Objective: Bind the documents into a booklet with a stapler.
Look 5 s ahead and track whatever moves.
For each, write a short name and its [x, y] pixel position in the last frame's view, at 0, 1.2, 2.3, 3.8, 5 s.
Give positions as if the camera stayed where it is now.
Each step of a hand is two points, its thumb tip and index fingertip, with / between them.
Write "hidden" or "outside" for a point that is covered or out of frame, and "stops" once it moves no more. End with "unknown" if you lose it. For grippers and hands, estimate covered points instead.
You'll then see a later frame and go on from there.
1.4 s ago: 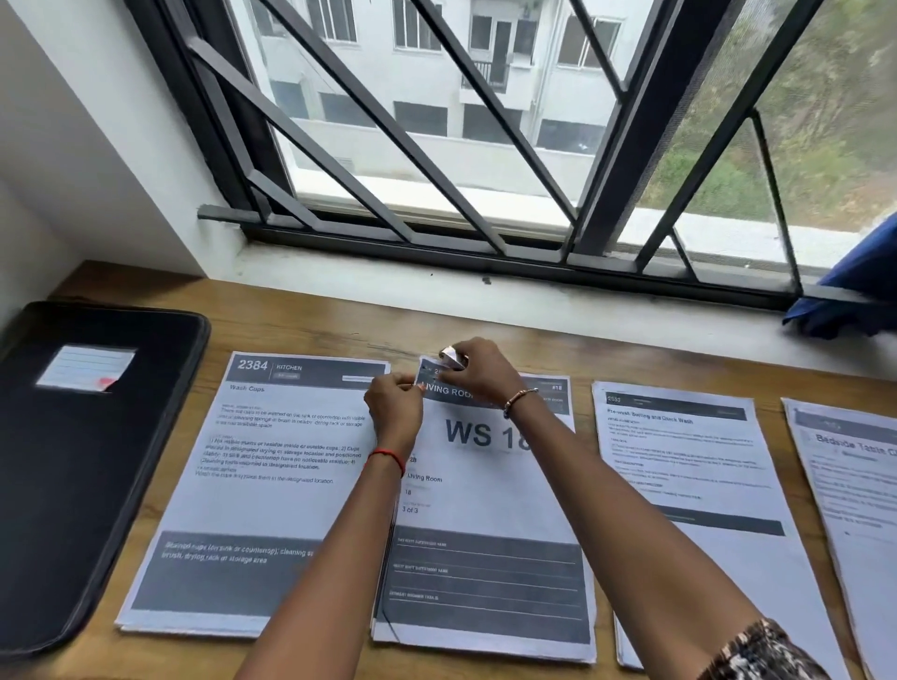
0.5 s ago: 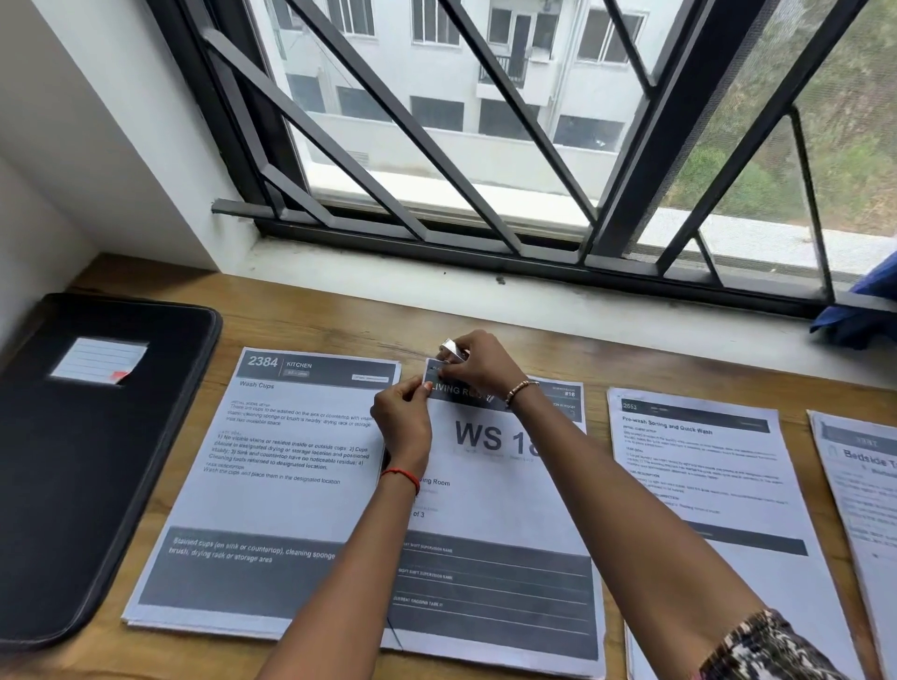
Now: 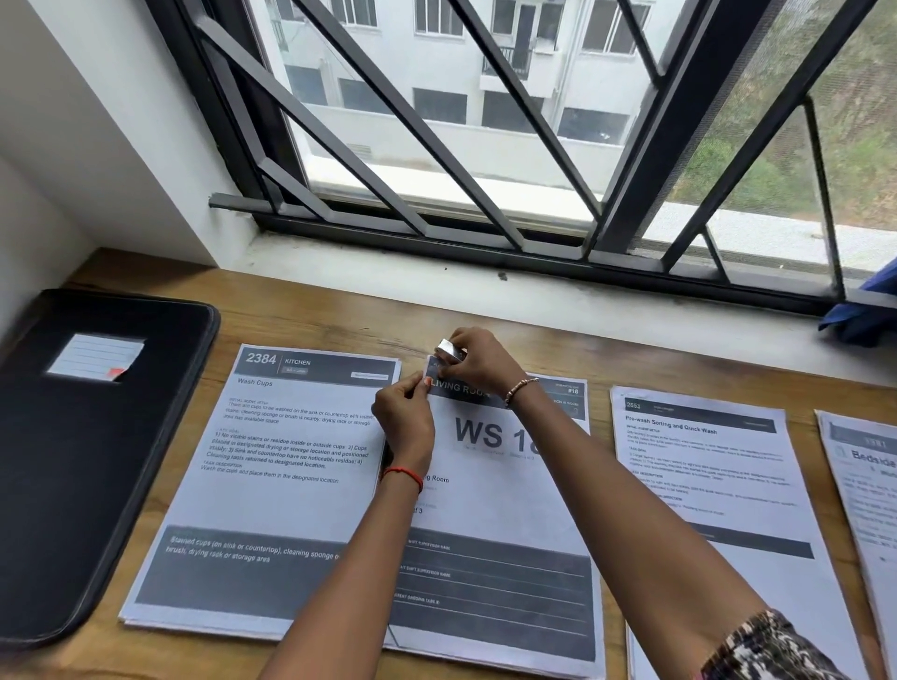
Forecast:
silver and blue stapler: [448, 352] [446, 338] [452, 341] [578, 378] [549, 365]
right hand: [436, 371]/[448, 367] [434, 358]/[438, 356] [440, 361]/[450, 362] [577, 389]/[576, 389] [556, 336]/[549, 344]

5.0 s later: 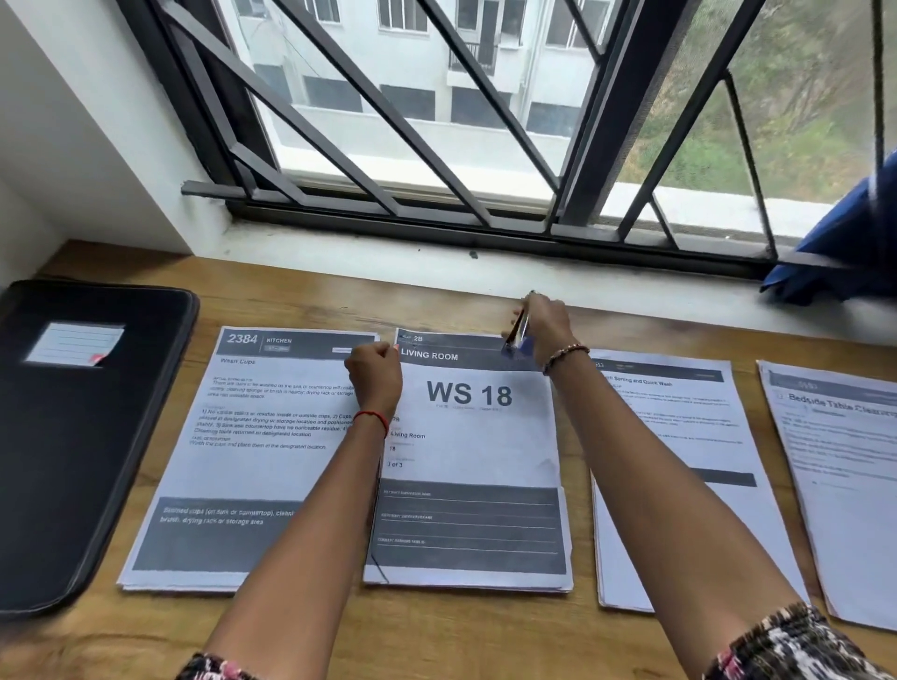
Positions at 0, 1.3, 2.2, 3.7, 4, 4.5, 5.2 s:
silver and blue stapler: [519, 329] [411, 311] [410, 313] [476, 340] [442, 414] [370, 456] [373, 360]
"2384 Kitchen" document set: [255, 451] [255, 451] [255, 451] [255, 451] [255, 451] [255, 451] [294, 451]
left hand: [391, 347]/[396, 359] [393, 334]/[387, 330] [417, 340]/[407, 336] [379, 376]/[377, 358] [318, 441]/[316, 407] [210, 491]/[204, 450] [228, 388]/[219, 368]
right hand: [524, 303]/[518, 309] [397, 294]/[413, 303] [392, 301]/[408, 313] [468, 320]/[471, 323] [436, 401]/[433, 399] [364, 437]/[357, 448] [371, 376]/[359, 379]

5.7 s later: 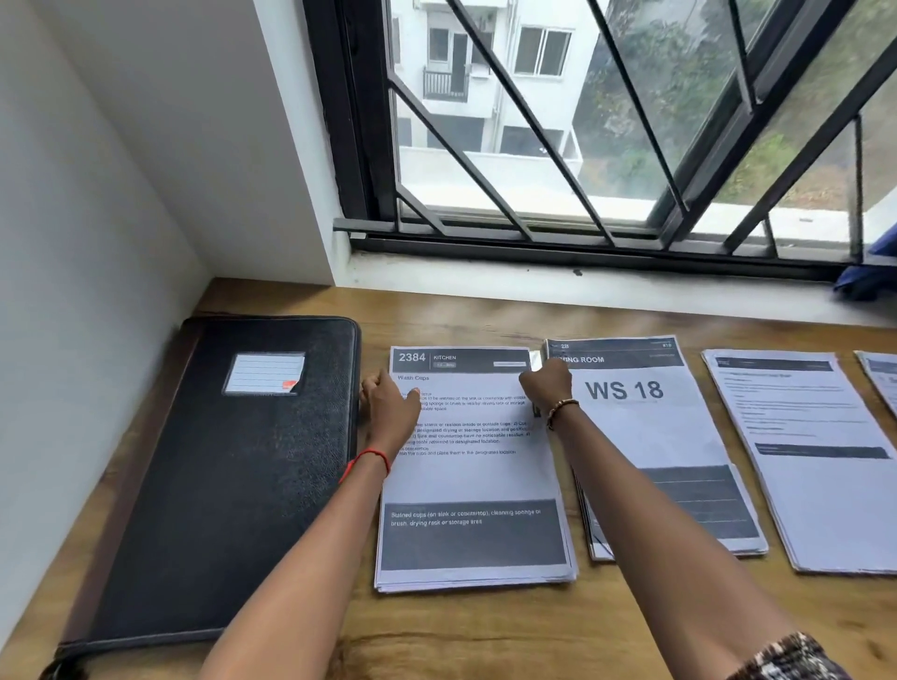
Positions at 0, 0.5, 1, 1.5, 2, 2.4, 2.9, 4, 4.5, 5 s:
silver and blue stapler: [537, 367] [463, 344] [414, 348] [420, 352] [418, 355] [421, 354] [423, 351] [434, 324] [436, 313] [423, 311]
left hand: [413, 389]/[397, 385] [406, 399]/[400, 391] [406, 396]/[402, 394] [404, 395]/[402, 393] [404, 388]/[399, 388] [402, 388]/[394, 382] [389, 380]/[401, 387] [391, 366]/[399, 372] [395, 361]/[405, 366] [396, 355]/[403, 357]
right hand: [531, 380]/[530, 375] [466, 355]/[460, 346] [409, 361]/[418, 355] [413, 358]/[421, 360] [409, 363]/[414, 360] [415, 363]/[419, 365] [422, 362]/[423, 362] [426, 330]/[419, 324] [438, 293]/[434, 298] [422, 294]/[421, 295]

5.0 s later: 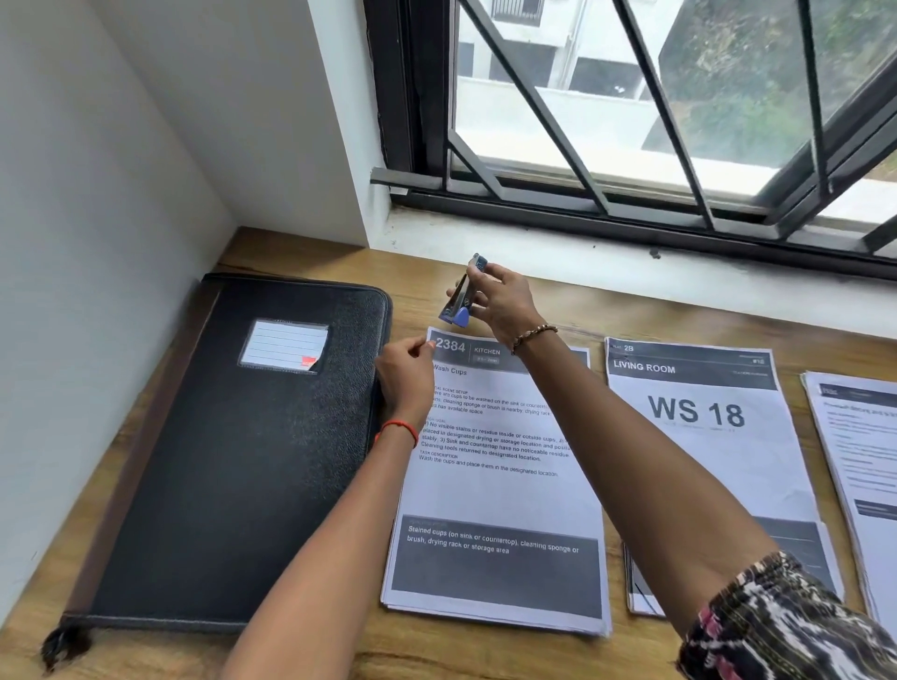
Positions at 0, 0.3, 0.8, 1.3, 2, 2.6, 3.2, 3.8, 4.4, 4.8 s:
silver and blue stapler: [465, 292] [457, 298] [454, 306] [446, 317] [445, 315] [445, 315] [446, 315] [457, 315] [490, 304] [546, 333]
left hand: [429, 341]/[437, 343] [426, 341]/[428, 342] [427, 341]/[429, 340] [429, 338]/[427, 339] [457, 350]/[454, 343] [457, 346]/[445, 354] [455, 346]/[451, 348] [458, 369]/[440, 341] [440, 344]/[439, 355] [463, 344]/[441, 323]
right hand: [466, 272]/[465, 273] [458, 280]/[457, 284] [453, 286]/[455, 297] [440, 298]/[446, 312] [440, 299]/[450, 310] [435, 299]/[441, 307] [438, 298]/[439, 307] [461, 289]/[456, 307] [513, 287]/[500, 292] [556, 298]/[538, 311]

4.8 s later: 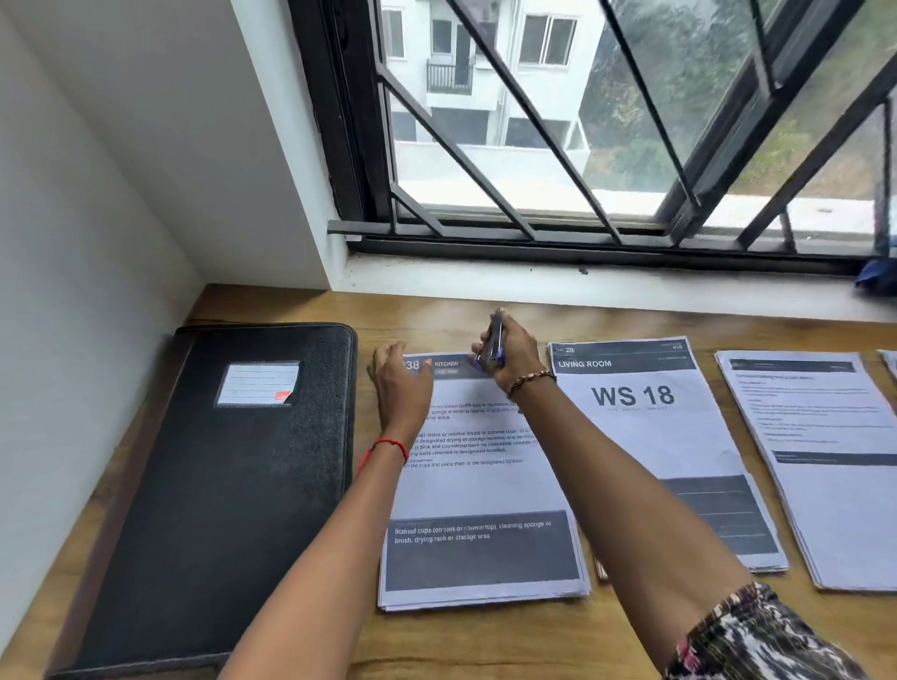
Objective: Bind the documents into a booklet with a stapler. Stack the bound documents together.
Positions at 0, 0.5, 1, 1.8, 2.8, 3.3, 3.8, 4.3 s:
silver and blue stapler: [495, 341] [594, 425] outside outside outside outside stops
"Bedside Table Cleaning" document set: [890, 362] [890, 362] [890, 362] [890, 362] [890, 362] outside outside outside
left hand: [424, 360]/[403, 345] [539, 415]/[526, 401] outside outside outside outside outside [811, 479]/[796, 454]
right hand: [500, 311]/[487, 324] [579, 407]/[587, 416] outside outside outside outside outside outside

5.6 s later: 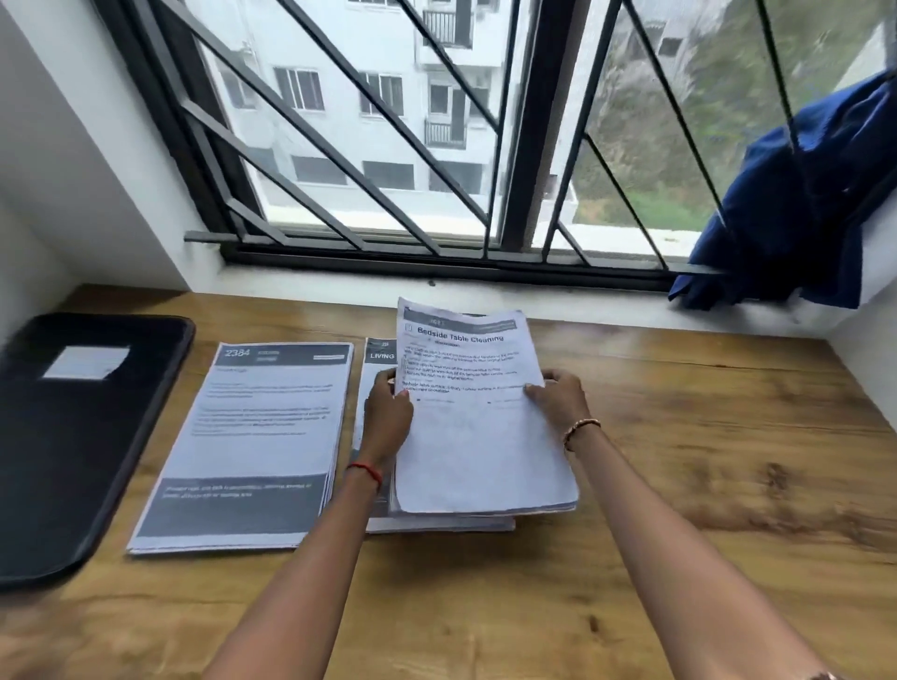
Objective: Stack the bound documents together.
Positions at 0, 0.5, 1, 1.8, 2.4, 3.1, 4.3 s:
"2384 Kitchen" document set: [252, 442] [252, 442] [252, 442] [276, 419] [369, 387] [438, 424] [575, 447]
"Bedside Table Cleaning" document set: [475, 411] [421, 425] [407, 423] [407, 423] [407, 423] hidden hidden
left hand: [404, 389]/[405, 370] [354, 422]/[359, 411] [277, 401]/[261, 383] [197, 378]/[209, 369] [284, 355]/[293, 346] [347, 410]/[365, 384] [515, 422]/[508, 390]
right hand: [527, 390]/[527, 378] [485, 408]/[486, 404] [405, 380]/[416, 379] [319, 391]/[337, 386] [414, 361]/[413, 357] [482, 395]/[492, 386] [640, 428]/[641, 438]

